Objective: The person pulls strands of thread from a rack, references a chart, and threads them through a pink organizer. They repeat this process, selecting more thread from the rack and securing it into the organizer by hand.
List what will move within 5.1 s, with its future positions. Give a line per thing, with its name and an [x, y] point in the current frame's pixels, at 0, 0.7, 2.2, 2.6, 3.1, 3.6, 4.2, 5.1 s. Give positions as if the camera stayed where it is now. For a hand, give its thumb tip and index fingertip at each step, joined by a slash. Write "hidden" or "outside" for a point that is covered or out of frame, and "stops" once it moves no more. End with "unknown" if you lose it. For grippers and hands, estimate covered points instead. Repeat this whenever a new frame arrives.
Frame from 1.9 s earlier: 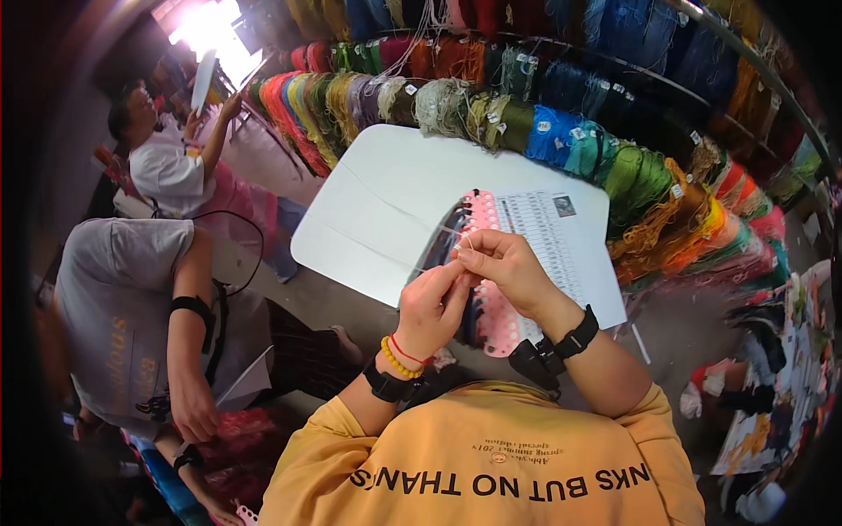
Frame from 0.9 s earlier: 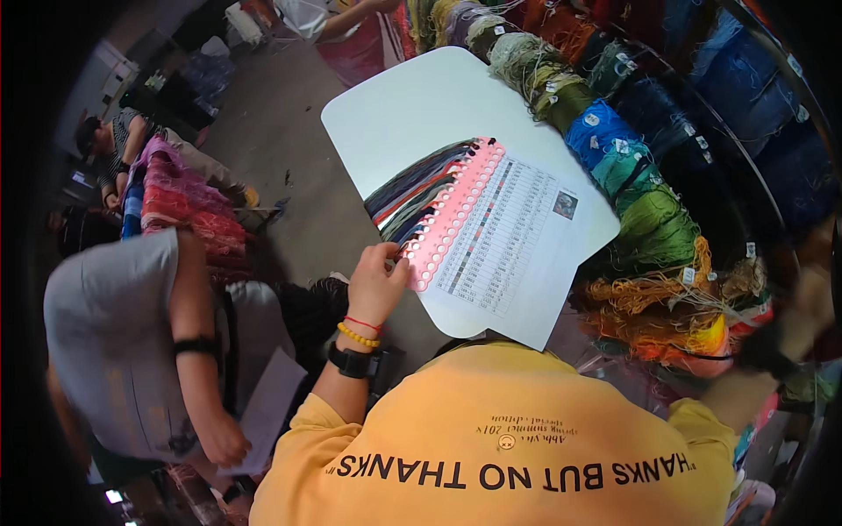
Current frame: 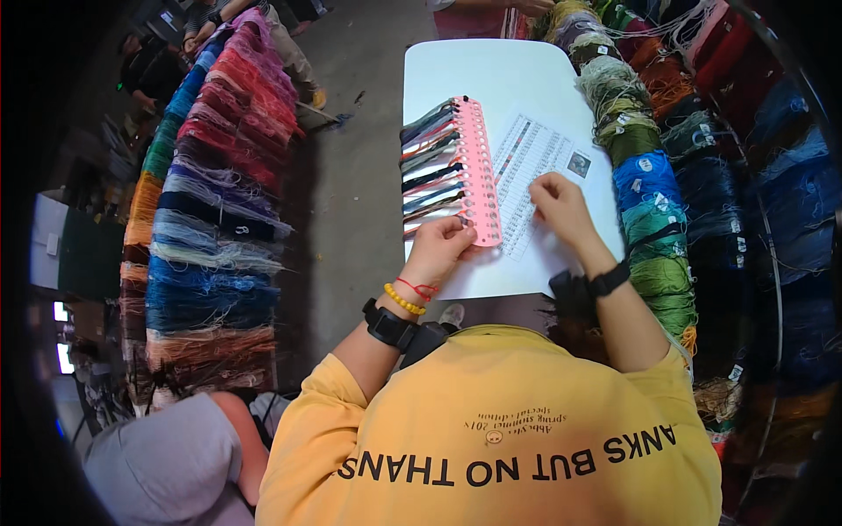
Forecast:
pink thread organizer: [479, 171] [476, 158] [460, 160] [458, 158] [456, 154] [439, 158] [448, 157] [452, 86]
pale green thread strand: [579, 243] [604, 293] [483, 232] [480, 231] [472, 229] [464, 255] [483, 244] [384, 221]
left hand: [474, 230]/[475, 238] [484, 234]/[490, 232] [441, 227]/[443, 228] [447, 228]/[447, 232] [438, 213]/[456, 222] [465, 231]/[476, 240] [458, 233]/[470, 233] [271, 241]/[270, 246]
right hand: [531, 189]/[529, 194] [493, 235]/[498, 231] [499, 240]/[501, 225] [499, 240]/[501, 228] [499, 232]/[502, 230] [469, 254]/[482, 251] [493, 205]/[496, 217] [500, 140]/[494, 154]

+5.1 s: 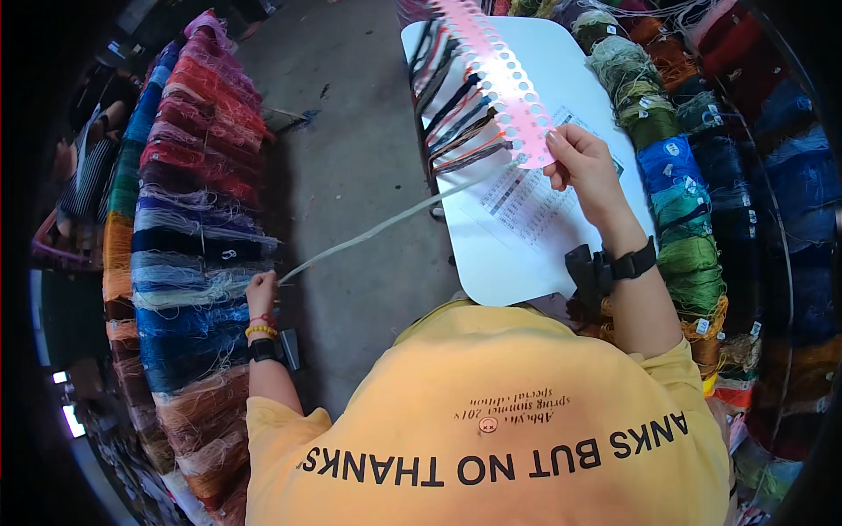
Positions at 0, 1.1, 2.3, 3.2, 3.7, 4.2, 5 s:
pink thread organizer: [497, 72] [322, 135] [517, 191] [517, 194] stops
printed paper color chart: [542, 184] [570, 196] [571, 198] [585, 204] stops
pale green thread strand: [392, 221] [353, 246] [463, 85] [463, 89] stops
left hand: [269, 264]/[269, 269] [306, 84]/[325, 85] [508, 139]/[510, 144] [507, 145]/[507, 149] [506, 149]/[503, 138] [502, 150]/[501, 142] [505, 153]/[505, 147]
right hand: [552, 133]/[544, 147] [581, 240]/[594, 210] [593, 209]/[607, 203] [562, 295]/[559, 282] [555, 305]/[555, 279] [571, 282]/[573, 259] [571, 289]/[574, 262]

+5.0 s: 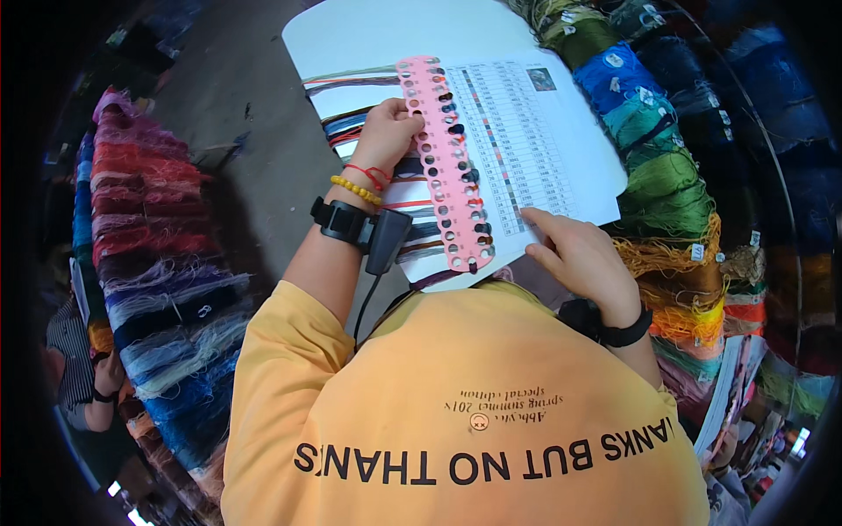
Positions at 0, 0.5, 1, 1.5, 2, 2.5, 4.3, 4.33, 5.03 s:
pink thread organizer: [447, 163] [447, 162] [447, 163] [447, 164] [447, 162] [431, 185] [389, 182] [397, 173] [429, 153]
printed paper color chart: [526, 146] [526, 146] [526, 146] [526, 146] [526, 146] [509, 146] [491, 121] [496, 115] [511, 94]
pale green thread strand: [351, 72] [355, 71] [355, 70] [354, 70] [355, 71] [338, 80] hidden hidden [345, 105]
left hand: [421, 120]/[421, 112] [422, 116]/[421, 108] [421, 118]/[421, 109] [421, 116]/[421, 109] [419, 115]/[418, 109] [400, 129]/[393, 127] [330, 131]/[339, 124] [341, 122]/[350, 118] [388, 121]/[367, 112]
right hand: [536, 248]/[532, 215] [533, 265]/[527, 230] [527, 256]/[525, 212] [527, 235]/[533, 190] [555, 198]/[562, 162] [532, 154]/[520, 111] [507, 206]/[502, 151] [508, 201]/[504, 146] [543, 149]/[535, 115]

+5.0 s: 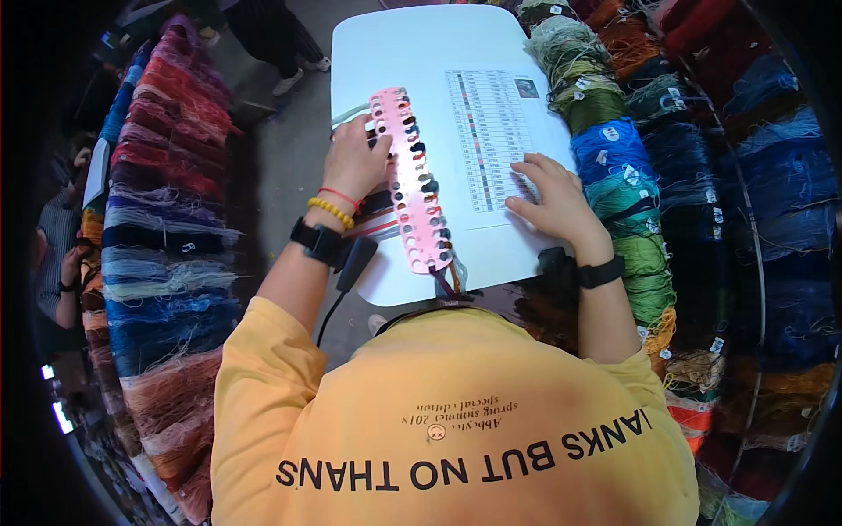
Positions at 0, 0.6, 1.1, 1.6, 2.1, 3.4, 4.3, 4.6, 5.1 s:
coral red thread strand: hidden hidden hidden hidden hidden [177, 73] [133, 147] [161, 184] [401, 341]
left hand: [385, 139]/[372, 126] [371, 204]/[369, 180] [202, 272]/[199, 260] [183, 343]/[183, 340] [169, 277]/[169, 278] [168, 242]/[170, 245] [128, 159]/[133, 139] [148, 200]/[162, 199] [372, 311]/[373, 307]
right hand: [515, 204]/[519, 170] [507, 238]/[505, 207] [249, 290]/[243, 256] [143, 223]/[146, 215] [152, 85]/[154, 84] [176, 68]/[176, 69] [128, 135]/[135, 134] [166, 184]/[178, 182] [435, 368]/[429, 348]

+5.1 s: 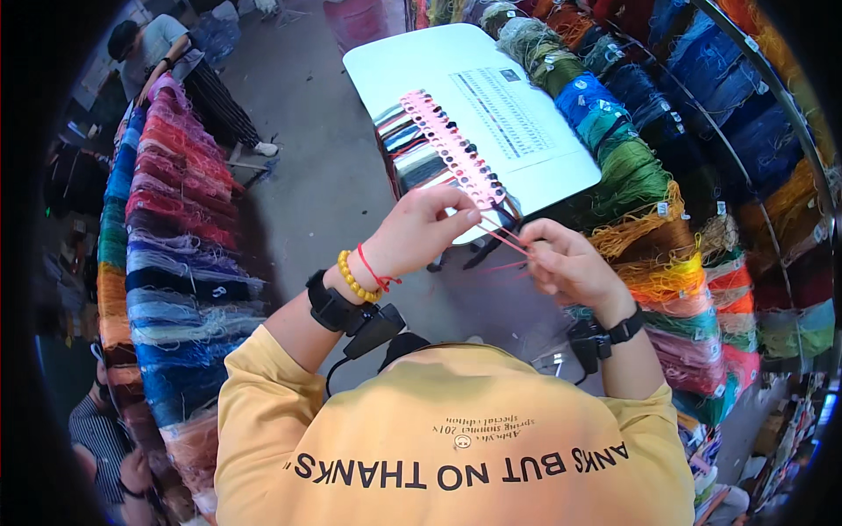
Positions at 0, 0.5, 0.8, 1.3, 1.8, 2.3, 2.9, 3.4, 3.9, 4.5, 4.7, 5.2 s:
pink thread organizer: [455, 151] [455, 151] [455, 151] [458, 166] [460, 170] [460, 171] [464, 176] [455, 160] [459, 159] [454, 168] [463, 170] [459, 175]
coral red thread strand: [505, 238] [514, 163] [535, 133] [533, 125] [528, 131] [523, 125] [478, 107] [472, 109] [316, 166] [393, 116] [399, 119] [403, 119]
left hand: [478, 215]/[473, 221] [492, 161]/[489, 171] [456, 135]/[456, 145] [401, 109]/[397, 112] [407, 113]/[410, 111] [406, 109]/[411, 114] [415, 98]/[419, 97] [398, 96]/[406, 96] [205, 226]/[203, 228] [449, 172]/[452, 172] [460, 172]/[460, 172] [456, 177]/[451, 178]
right hand: [540, 248]/[526, 243] [534, 150]/[528, 109] [465, 140]/[459, 132] [424, 97]/[425, 102] [422, 96]/[424, 98] [414, 100]/[416, 103] [422, 102]/[422, 101] [418, 126]/[428, 76] [426, 126]/[433, 74] [483, 131]/[484, 116] [530, 142]/[526, 134] [522, 163]/[516, 144]

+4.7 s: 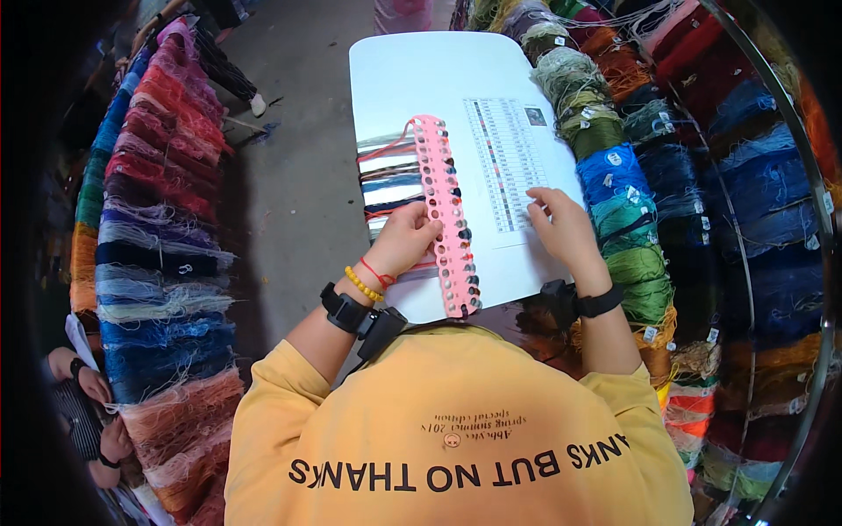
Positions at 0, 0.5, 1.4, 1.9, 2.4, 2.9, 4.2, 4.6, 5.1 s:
left hand: [439, 225]/[440, 222] [434, 229]/[429, 225] [422, 254]/[413, 235] [380, 292]/[369, 275] [242, 353]/[236, 340] [157, 342]/[152, 336] [114, 261]/[104, 249] [122, 254]/[124, 252] [124, 250]/[128, 249]
right hand: [530, 208]/[530, 195] [514, 227]/[515, 201] [513, 226]/[521, 197] [531, 213]/[533, 185] [250, 264]/[240, 254] [128, 260]/[131, 259] [131, 240]/[134, 242] stops

